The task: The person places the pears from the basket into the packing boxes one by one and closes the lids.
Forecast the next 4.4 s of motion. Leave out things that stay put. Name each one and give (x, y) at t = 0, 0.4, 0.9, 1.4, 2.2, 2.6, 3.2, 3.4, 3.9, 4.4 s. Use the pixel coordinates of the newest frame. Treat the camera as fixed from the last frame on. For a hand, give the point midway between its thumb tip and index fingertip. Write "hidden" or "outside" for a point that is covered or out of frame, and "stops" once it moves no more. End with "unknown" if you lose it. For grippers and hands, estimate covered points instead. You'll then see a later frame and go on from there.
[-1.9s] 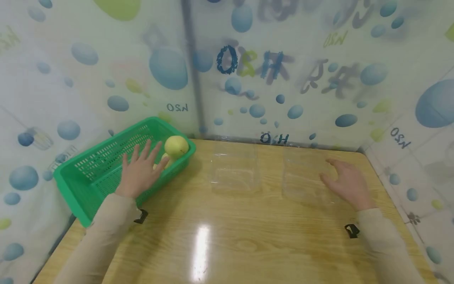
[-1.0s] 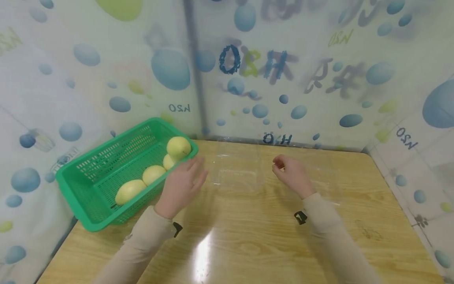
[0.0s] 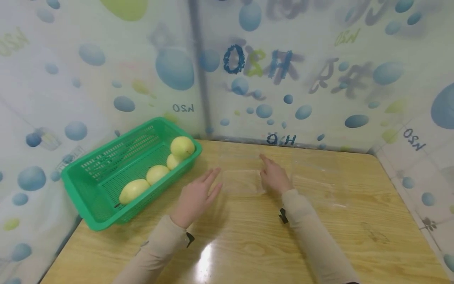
left hand: (217, 176) (220, 176) (221, 178) (221, 176) (221, 169) (221, 165) (208, 152) (203, 150) (183, 137) (183, 138)

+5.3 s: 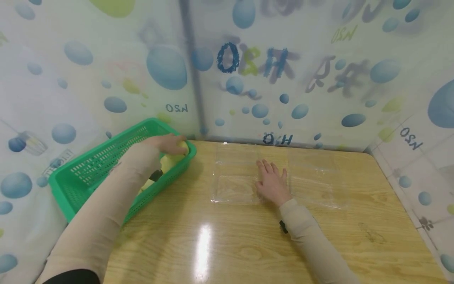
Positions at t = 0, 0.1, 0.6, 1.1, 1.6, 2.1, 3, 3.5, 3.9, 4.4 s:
yellow pear: (178, 149) (178, 149) (178, 149) (178, 149) (177, 150) (176, 150) (192, 148) (204, 150) (212, 153) (225, 164)
left hand: (183, 144) (183, 144) (183, 144) (181, 144) (179, 145) (178, 145) (193, 149) (203, 150) (213, 154) (227, 165)

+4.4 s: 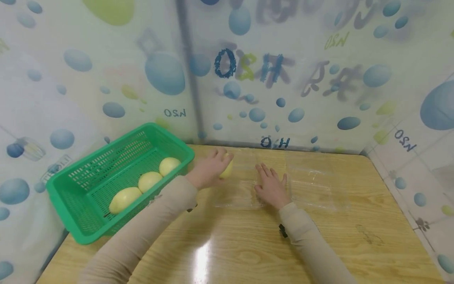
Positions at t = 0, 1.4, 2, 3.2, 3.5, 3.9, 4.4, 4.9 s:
yellow pear: (223, 167) (229, 184) (229, 185) (227, 183) stops
left hand: (226, 168) (231, 185) (230, 185) (231, 182) (228, 178) (222, 173) (214, 172) (207, 174)

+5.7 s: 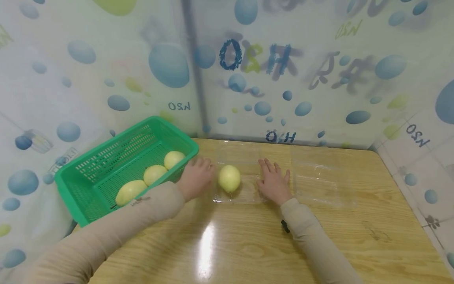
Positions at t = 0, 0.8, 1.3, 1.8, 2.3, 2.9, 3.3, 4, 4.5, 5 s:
left hand: (207, 174) (195, 160) (181, 153) (174, 152) (167, 151) (169, 154) (171, 156) (177, 153) (177, 154) (172, 154)

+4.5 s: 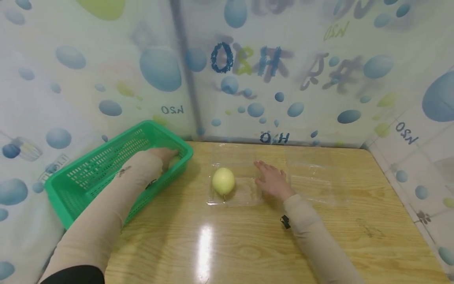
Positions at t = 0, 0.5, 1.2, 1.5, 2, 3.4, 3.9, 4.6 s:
yellow pear: (170, 162) (169, 162) (161, 160) (158, 158) (162, 155) (183, 158) (192, 163) (205, 166)
left hand: (170, 158) (166, 158) (161, 160) (157, 158) (163, 155) (182, 158) (190, 162) (202, 168)

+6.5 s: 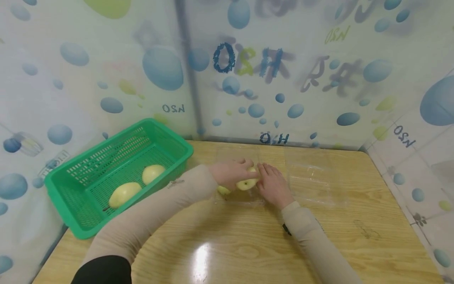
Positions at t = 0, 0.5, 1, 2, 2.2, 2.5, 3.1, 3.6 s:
yellow pear: (247, 179) (249, 183) (250, 190) stops
left hand: (244, 182) (246, 183) (249, 190) (248, 191) (247, 190) (248, 185) (238, 176) (226, 168)

